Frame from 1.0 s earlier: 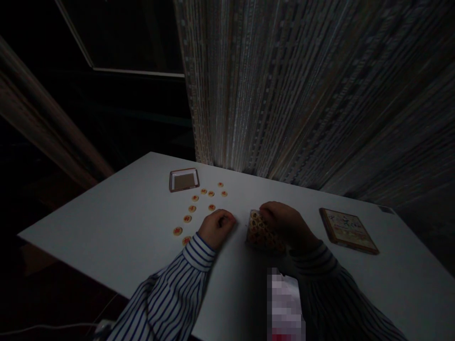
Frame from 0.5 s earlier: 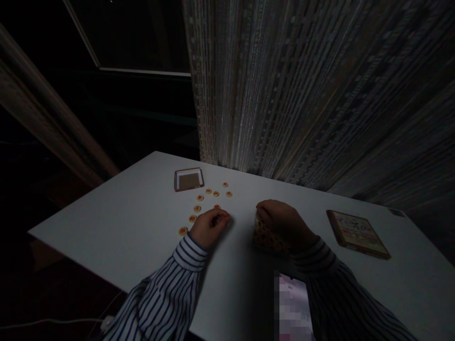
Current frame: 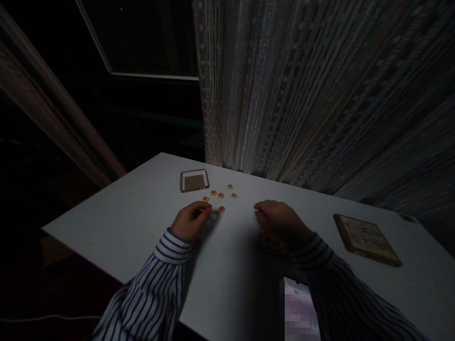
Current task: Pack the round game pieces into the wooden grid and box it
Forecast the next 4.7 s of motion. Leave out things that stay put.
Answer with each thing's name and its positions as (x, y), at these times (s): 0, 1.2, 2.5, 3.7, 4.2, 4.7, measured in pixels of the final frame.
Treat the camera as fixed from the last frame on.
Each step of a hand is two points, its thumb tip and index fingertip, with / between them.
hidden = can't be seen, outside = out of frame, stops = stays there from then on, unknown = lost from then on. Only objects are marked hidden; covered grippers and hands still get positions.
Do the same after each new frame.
left hand: (212, 210)/(211, 210) (199, 208)/(197, 204) (198, 211)/(199, 205) (204, 210)/(201, 213) (204, 205)/(204, 203) (205, 203)/(205, 200)
right hand: (258, 212)/(254, 210) (241, 204)/(240, 204) (223, 208)/(224, 210) (221, 210)/(222, 212) (224, 212)/(222, 212) (225, 212)/(224, 212)

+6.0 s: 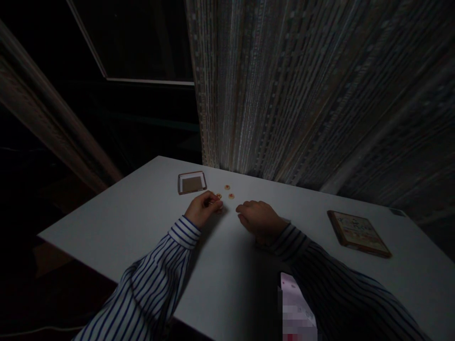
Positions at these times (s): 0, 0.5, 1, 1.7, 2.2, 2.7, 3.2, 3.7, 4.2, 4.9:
round wooden game piece with red character: (218, 204) (227, 208) (236, 209) (249, 214) (257, 217) (266, 217) (273, 218) (278, 220) hidden hidden
left hand: (224, 203)/(218, 203) (232, 203)/(226, 206) (240, 204)/(236, 206) (251, 211)/(249, 209) (259, 213)/(257, 212) (269, 214)/(265, 213) (275, 216)/(270, 215) (279, 218)/(275, 217) (269, 222)/(271, 220) (267, 231)/(271, 229)
right hand: (241, 215)/(239, 214) (247, 216)/(245, 215) (253, 215)/(250, 213) (266, 214)/(261, 210) (273, 215)/(267, 212) (275, 219)/(269, 217) (276, 223)/(269, 218) (279, 221)/(273, 221) (281, 223)/(279, 224) (285, 234)/(283, 232)

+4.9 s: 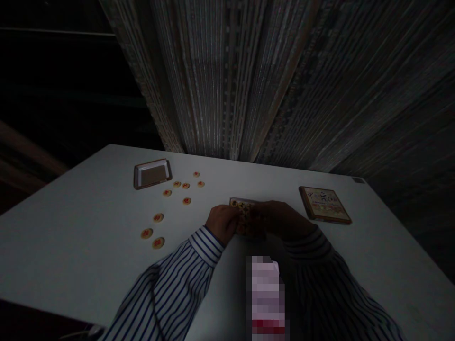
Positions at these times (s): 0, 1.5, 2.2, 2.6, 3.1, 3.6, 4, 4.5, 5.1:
left hand: (236, 219)/(241, 215) (236, 221)/(242, 217) (237, 220)/(241, 218) (235, 218)/(239, 213) (230, 211)/(232, 211) (223, 208)/(224, 204) (224, 213)/(226, 206) stops
right hand: (254, 219)/(252, 217) (250, 222)/(250, 222) (250, 223)/(249, 223) (253, 217)/(254, 216) (256, 197)/(259, 200) (264, 199)/(264, 200) (262, 205)/(262, 208) stops

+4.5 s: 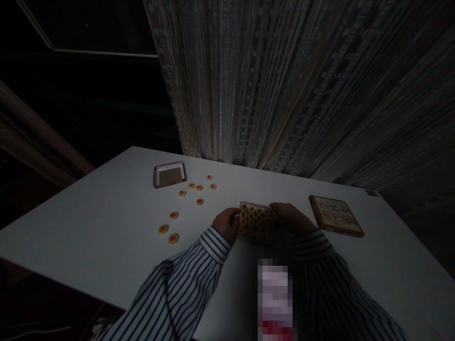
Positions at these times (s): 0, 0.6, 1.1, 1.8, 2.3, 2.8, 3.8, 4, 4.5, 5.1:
left hand: (237, 218)/(241, 212) (236, 217)/(240, 211) (236, 214)/(240, 213) (219, 200)/(222, 197) (195, 182)/(198, 178) (194, 179)/(198, 173) (200, 175)/(204, 171) (202, 175)/(206, 172) (204, 175)/(207, 172) (203, 171)/(207, 168)
right hand: (272, 212)/(270, 214) (273, 211)/(270, 211) (273, 208)/(271, 208) (267, 198)/(264, 197) (245, 187)/(242, 187) (235, 182)/(233, 182) (212, 179)/(212, 178) (210, 179)/(212, 178) (209, 178)/(209, 177) (207, 173)/(209, 173)

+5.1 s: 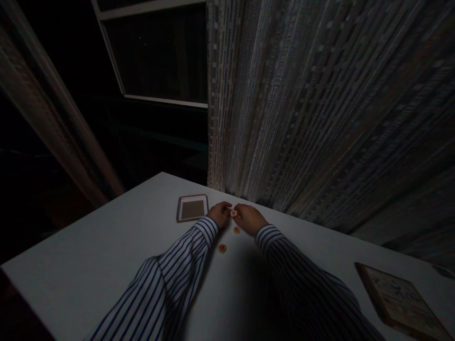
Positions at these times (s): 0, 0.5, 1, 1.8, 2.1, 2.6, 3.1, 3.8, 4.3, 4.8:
round wooden game piece with red character: (233, 213) (238, 214) (248, 220) (263, 233) (270, 242) (283, 255) (290, 264) (298, 277) hidden hidden
left hand: (228, 211)/(232, 207) (231, 212)/(235, 209) (240, 217)/(244, 213) (259, 232)/(260, 228) (268, 240)/(267, 236) (283, 255)/(280, 250) (293, 265)/(285, 259) (293, 274)/(293, 273) (284, 285)/(288, 282) (281, 289)/(286, 287)
right hand: (233, 214)/(234, 214) (238, 218)/(238, 215) (248, 226)/(248, 220) (264, 241)/(263, 234) (272, 251)/(268, 241) (285, 265)/(280, 251) (292, 273)/(286, 260) (301, 284)/(293, 274) (314, 298)/(308, 288) (315, 298)/(310, 293)

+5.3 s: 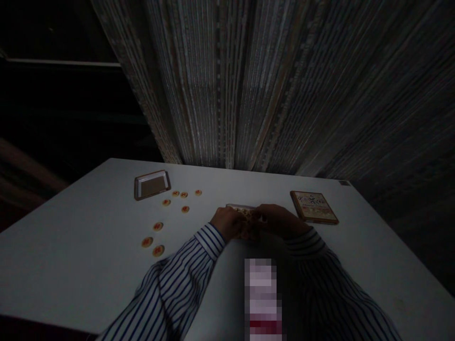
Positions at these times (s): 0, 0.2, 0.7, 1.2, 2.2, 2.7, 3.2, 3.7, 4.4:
left hand: (239, 224)/(244, 220) (245, 224)/(246, 223) (246, 224)/(248, 223) (245, 224)/(246, 224) (246, 225)/(245, 224) (245, 225)/(246, 224) (239, 216)/(241, 215) (227, 219)/(232, 218) (202, 218)/(204, 213)
right hand: (256, 222)/(254, 220) (256, 224)/(255, 221) (256, 226)/(255, 226) (256, 227)/(255, 227) (258, 226)/(254, 226) (257, 225)/(254, 226) (259, 221)/(257, 223) (254, 213)/(251, 215) (237, 206)/(234, 204)

